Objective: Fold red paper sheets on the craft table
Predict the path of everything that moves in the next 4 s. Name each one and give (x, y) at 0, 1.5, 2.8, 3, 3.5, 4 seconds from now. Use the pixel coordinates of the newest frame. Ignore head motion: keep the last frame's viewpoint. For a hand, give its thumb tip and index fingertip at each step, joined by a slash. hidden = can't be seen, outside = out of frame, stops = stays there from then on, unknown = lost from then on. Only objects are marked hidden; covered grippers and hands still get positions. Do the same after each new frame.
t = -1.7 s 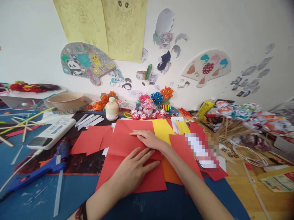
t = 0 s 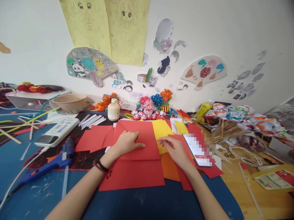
right hand: (164, 141)/(159, 141) (158, 158)/(152, 149) (158, 158)/(151, 148) (160, 158)/(151, 149) (154, 157)/(150, 148) (158, 159)/(151, 146)

